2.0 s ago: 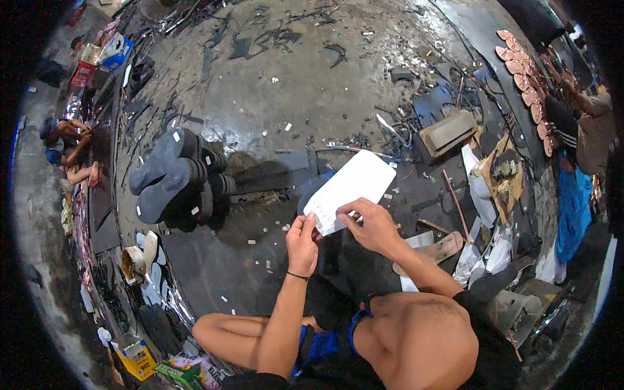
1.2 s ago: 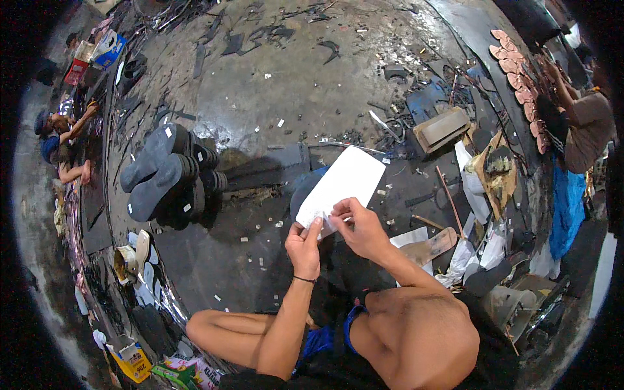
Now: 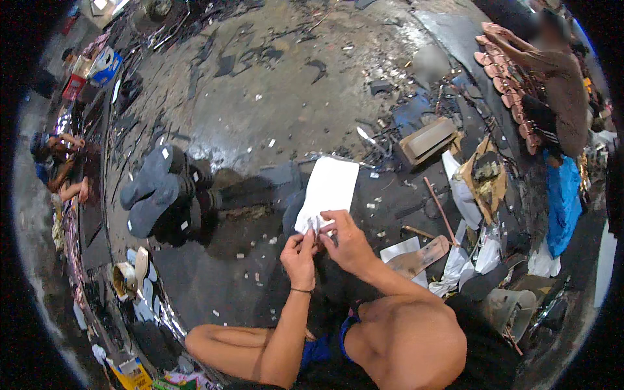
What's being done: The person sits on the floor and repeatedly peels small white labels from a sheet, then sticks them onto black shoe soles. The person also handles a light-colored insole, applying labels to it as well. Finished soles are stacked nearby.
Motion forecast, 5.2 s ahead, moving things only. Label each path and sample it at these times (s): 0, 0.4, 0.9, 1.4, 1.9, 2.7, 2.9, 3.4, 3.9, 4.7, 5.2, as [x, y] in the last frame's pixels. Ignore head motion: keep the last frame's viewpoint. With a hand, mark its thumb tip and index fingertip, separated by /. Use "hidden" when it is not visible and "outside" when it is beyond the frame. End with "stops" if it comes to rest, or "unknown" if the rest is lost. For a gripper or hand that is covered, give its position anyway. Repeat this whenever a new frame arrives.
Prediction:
white label sheet: [328, 195] [336, 197] [333, 195] [357, 210] [362, 219] stops
tan insole: [419, 259] [419, 259] [419, 259] [419, 259] [419, 259] [419, 259] [419, 259] [419, 259] [419, 259] [408, 216] [371, 145]
stack of black soles: [293, 214] [293, 214] [293, 214] [293, 214] [306, 217] [306, 227] [311, 236] [297, 225] [273, 230] [250, 231] [263, 230]
left hand: [309, 230]/[310, 235] [309, 229]/[308, 235] [310, 230]/[313, 232] [358, 266]/[357, 261] [322, 239]/[291, 219] [329, 227]/[309, 202] [288, 227]/[260, 204] [314, 227]/[286, 203] [319, 232]/[299, 208] [275, 255]/[232, 237] [277, 247]/[240, 224]
right hand: [323, 234]/[324, 215] [323, 232]/[322, 211] [327, 231]/[322, 211] [351, 227]/[360, 199] [319, 200]/[329, 185] [322, 193]/[331, 179] [321, 194]/[330, 186] [318, 188]/[323, 189] [305, 203]/[315, 193] [422, 227]/[423, 225] [391, 153]/[392, 148]

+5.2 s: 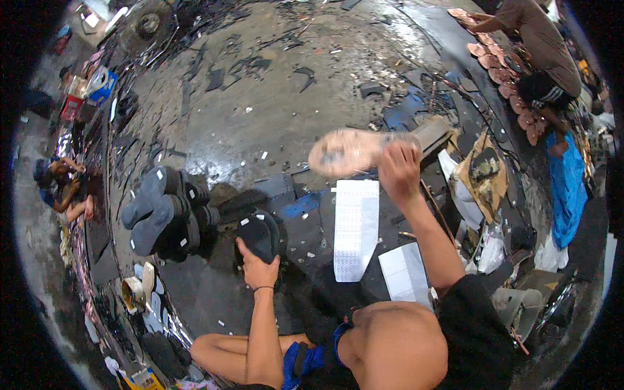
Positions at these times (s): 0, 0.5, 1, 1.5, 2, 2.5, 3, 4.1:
tan insole: [361, 152] [341, 123] stops
stack of black soles: [259, 242] [288, 220] [289, 229] [243, 225] [252, 157] [245, 157] stops
stack of black soles: hidden hidden hidden [366, 177] [278, 143] [268, 143] stops
thick stack of black soles: hidden hidden hidden hidden hidden [145, 352] [167, 349] [289, 246]
left hand: [274, 257]/[237, 238] [303, 252]/[263, 228] [278, 238]/[280, 238] [255, 239]/[243, 239] [257, 167]/[242, 168] [232, 278]/[221, 272] [175, 359]/[168, 362] [279, 254]/[266, 236]
right hand: [381, 160]/[380, 154] [288, 235]/[297, 232] [305, 224]/[308, 230] [349, 198]/[339, 184] [285, 152]/[289, 134] [215, 169]/[201, 156] [164, 329]/[167, 310] [305, 255]/[285, 203]

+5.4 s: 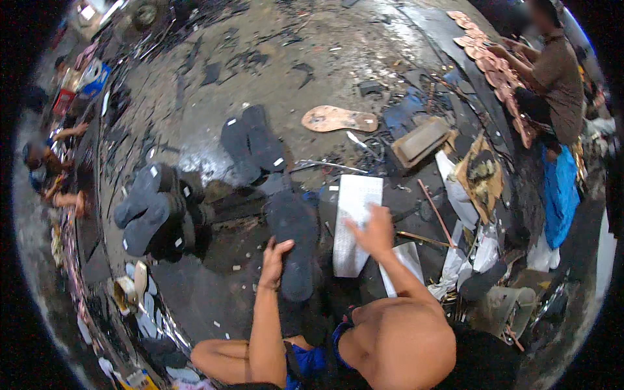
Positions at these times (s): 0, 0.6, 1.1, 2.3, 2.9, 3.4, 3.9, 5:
white label sheet: [357, 222] [374, 200] [311, 208] [302, 228] [300, 222] [303, 222] [359, 247] [359, 247]
left hand: [286, 243]/[284, 235] [282, 232]/[270, 220] [294, 244]/[293, 233] [297, 248]/[294, 242] [302, 248]/[300, 244] [309, 246]/[309, 243] [336, 250]/[315, 225] [307, 236]/[269, 208]
right hand: [344, 227]/[370, 204] [380, 202]/[375, 197] [332, 202]/[333, 193] [311, 245]/[307, 227] [317, 251]/[309, 226] [321, 244]/[311, 218] [314, 200]/[328, 178] [314, 202]/[327, 194]

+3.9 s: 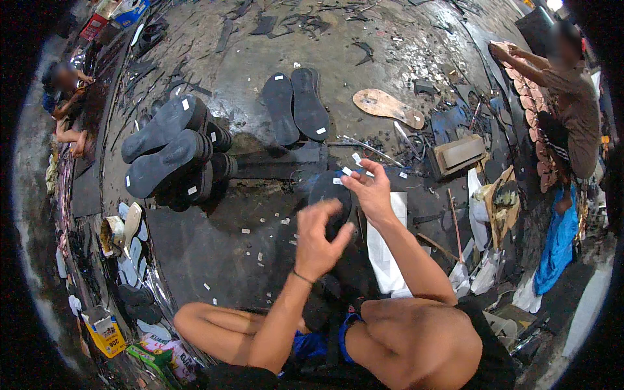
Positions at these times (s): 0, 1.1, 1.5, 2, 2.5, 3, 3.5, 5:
white label sheet: [387, 246] [387, 246] [387, 246] [387, 246] [387, 246] [377, 231] [351, 230] [330, 230]
thick stack of black soles: [330, 210] [330, 210] [318, 215] [323, 214] [326, 219] stops
left hand: [353, 238]/[336, 208] [323, 217]/[289, 180] [348, 221]/[318, 186] [345, 219]/[317, 185] [311, 225]/[292, 199] [348, 236]/[337, 221] [335, 240]/[336, 230] [332, 241]/[334, 239]
right hand: [339, 181]/[356, 162] [337, 183]/[349, 178] [330, 179]/[347, 173] [332, 181]/[345, 177] [369, 254]/[375, 248] [384, 241]/[379, 236] [377, 222]/[376, 208] [345, 243]/[340, 216]

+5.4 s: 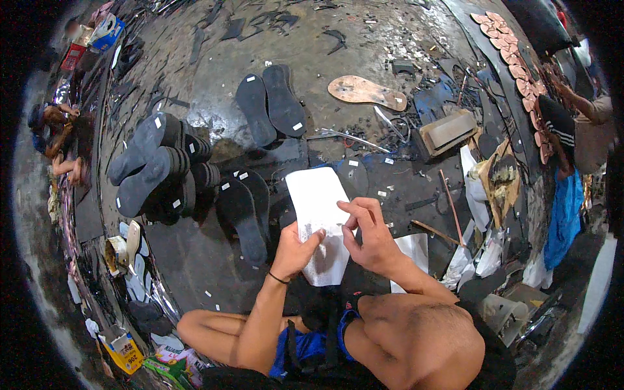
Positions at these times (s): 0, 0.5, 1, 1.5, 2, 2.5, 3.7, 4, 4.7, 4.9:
white label sheet: [320, 224] [349, 216] [408, 235] stops
thick stack of black soles: [313, 214] [313, 214] [315, 209] [314, 213] [314, 213] [314, 213] [240, 209] [270, 195] [273, 202] [265, 195]
left hand: [323, 233]/[324, 226] [352, 224]/[353, 220] [338, 213]/[317, 182] [324, 213]/[303, 177] [298, 205]/[275, 174] [284, 198]/[256, 171] [232, 226]/[224, 233] [283, 226]/[282, 218] [296, 204]/[284, 175] [247, 219]/[226, 203]
right hand: [344, 235]/[336, 206] [368, 220]/[359, 195] [325, 181]/[337, 162] [329, 181]/[340, 166] [332, 176]/[343, 172] [335, 175]/[337, 179] [237, 241]/[255, 216] [302, 230]/[304, 186] [314, 225]/[319, 189] [326, 222]/[326, 191]

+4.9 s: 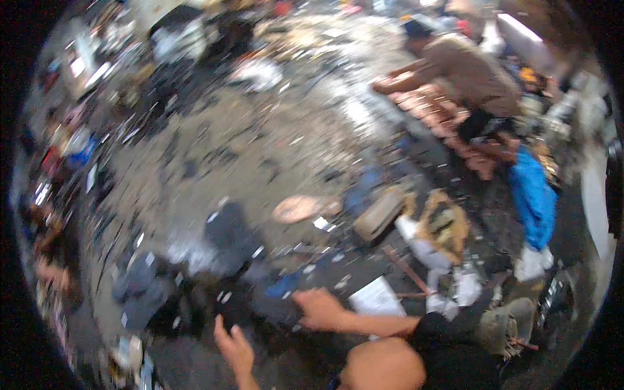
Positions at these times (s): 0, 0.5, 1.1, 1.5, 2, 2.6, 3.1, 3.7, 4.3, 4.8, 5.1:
thick stack of black soles: [249, 310] [241, 316] [266, 313] [236, 335] [258, 309] [223, 223] stops
bunch of black soles: outside outside outside outside outside outside outside outside [261, 320] [278, 306] [257, 327]
left hand: [238, 330]/[218, 320] [266, 330]/[237, 332] [263, 325]/[260, 327] [255, 353]/[235, 355] [273, 335]/[248, 317] [262, 368]/[240, 359] outside outside [280, 340]/[265, 325] [252, 315]/[217, 303] [242, 329]/[216, 319]
right hand: [304, 320]/[297, 297] [240, 240]/[237, 227] [278, 304]/[287, 305] [269, 273]/[266, 250] [264, 303]/[242, 278] [268, 185]/[275, 181] outside outside [292, 305]/[270, 280] [305, 322]/[284, 281] [303, 326]/[272, 289]

